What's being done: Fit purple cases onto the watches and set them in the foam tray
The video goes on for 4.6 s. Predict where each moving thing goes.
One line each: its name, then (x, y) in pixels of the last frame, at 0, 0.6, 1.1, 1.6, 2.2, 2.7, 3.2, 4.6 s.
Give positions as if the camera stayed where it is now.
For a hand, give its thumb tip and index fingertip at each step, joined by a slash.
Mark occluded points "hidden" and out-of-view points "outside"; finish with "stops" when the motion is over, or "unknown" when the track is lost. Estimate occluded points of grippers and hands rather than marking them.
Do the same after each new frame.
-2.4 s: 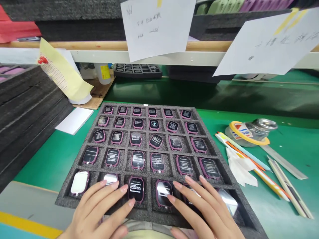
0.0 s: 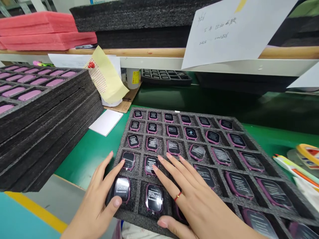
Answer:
left hand: (120, 195)/(122, 164) (127, 165)/(128, 146) (134, 160)/(130, 139) (134, 152)/(130, 133) (137, 138)/(134, 123) (138, 134)/(134, 120) (137, 128)/(134, 115) (146, 124)/(142, 111)
right hand: (158, 212)/(154, 167) (159, 186)/(154, 151) (156, 170)/(153, 141) (158, 170)/(151, 142) (156, 146)/(153, 126) (159, 138)/(157, 122) (159, 139)/(154, 122) (189, 123)/(186, 109)

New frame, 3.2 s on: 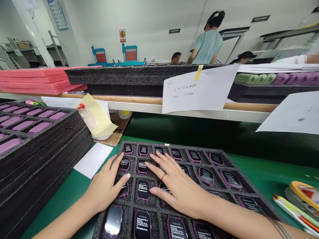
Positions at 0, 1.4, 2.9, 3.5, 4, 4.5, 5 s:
left hand: (127, 172)/(124, 153) (137, 166)/(133, 149) (203, 170)/(201, 151) (208, 188)/(213, 163) (214, 204)/(224, 174) (217, 206)/(224, 174) (215, 203)/(222, 173)
right hand: (149, 189)/(145, 163) (180, 165)/(175, 148) (239, 179)/(229, 158) (245, 175)/(234, 155) (259, 207)/(243, 176) (263, 210)/(247, 177) (279, 221)/(264, 182)

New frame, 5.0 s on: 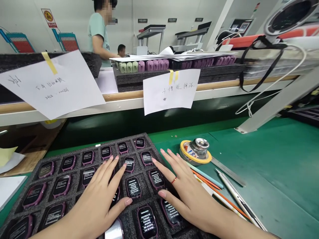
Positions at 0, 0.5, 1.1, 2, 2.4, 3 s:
left hand: (125, 195)/(127, 165) (131, 228)/(135, 189) outside/(136, 199) outside unknown
right hand: (159, 187)/(152, 160) (167, 210)/(156, 180) outside/(171, 196) outside/(179, 230) outside outside

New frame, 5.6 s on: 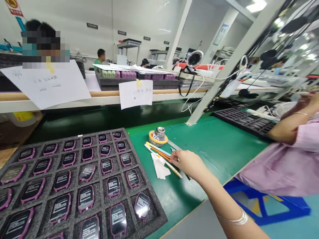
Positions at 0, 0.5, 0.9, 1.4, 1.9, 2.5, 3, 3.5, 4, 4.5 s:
orange stick tool: (162, 155) (157, 149) (144, 136) (131, 127) (129, 125) (125, 126) (125, 126) (126, 125) (115, 128) (112, 130)
purple-cased watch: (103, 138) (103, 138) (103, 138) hidden hidden hidden hidden (101, 142) (97, 143) (97, 143)
right hand: (169, 158)/(173, 159) (157, 153)/(152, 155) (140, 139)/(140, 143) (121, 121)/(120, 122) (121, 122)/(120, 123) (118, 125)/(118, 125) (117, 127)/(117, 126) (116, 124)/(115, 124) (105, 128)/(104, 128) (104, 131)/(103, 132)

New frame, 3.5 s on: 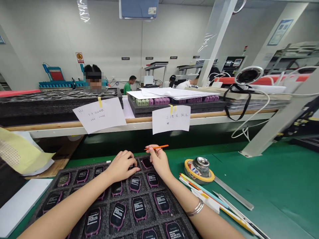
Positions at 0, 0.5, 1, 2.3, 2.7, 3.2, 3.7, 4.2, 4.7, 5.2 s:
orange stick tool: (157, 148) (144, 150) (141, 152) (129, 157) (129, 158) (132, 159) (128, 174) (128, 173) (154, 166) (151, 168)
purple-cased watch: (117, 189) (117, 189) (117, 189) (117, 189) (117, 189) (111, 192) (111, 190) (112, 189) hidden hidden
left hand: (140, 168)/(136, 165) (133, 170)/(133, 165) (132, 170)/(130, 161) (118, 175)/(115, 161) (118, 174)/(118, 169) (117, 197)/(119, 188) (116, 197)/(115, 182) (117, 197)/(117, 181) (140, 196)/(142, 187) (138, 191)/(138, 178)
right hand: (146, 146)/(145, 146) (135, 149)/(134, 149) (134, 153)/(133, 153) (120, 157)/(119, 158) (119, 159)/(119, 159) (123, 158)/(122, 160) (121, 174)/(122, 179) (121, 174)/(123, 179) (145, 163)/(146, 168) (144, 167)/(144, 173)

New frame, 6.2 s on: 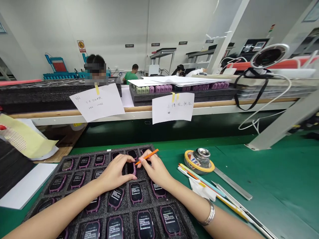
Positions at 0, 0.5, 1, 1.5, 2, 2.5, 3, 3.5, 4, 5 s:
orange stick tool: (147, 157) (167, 153) (165, 151) (163, 153) (168, 153) (135, 169) (135, 175) (134, 178) (155, 169) (153, 177)
left hand: (135, 176)/(134, 163) (150, 176)/(151, 166) (152, 174)/(152, 166) (152, 174)/(151, 159) (139, 191)/(135, 193) (116, 211)/(122, 198) (119, 206)/(120, 191) (121, 210)/(120, 186) (133, 208)/(135, 191) (138, 205)/(137, 185)
right hand: (136, 158)/(138, 164) (158, 147)/(154, 149) (155, 151)/(153, 153) (152, 154)/(151, 156) (156, 152)/(155, 155) (123, 170)/(125, 174) (124, 177)/(128, 181) (123, 181)/(126, 186) (142, 168)/(142, 171) (144, 177)/(145, 185)

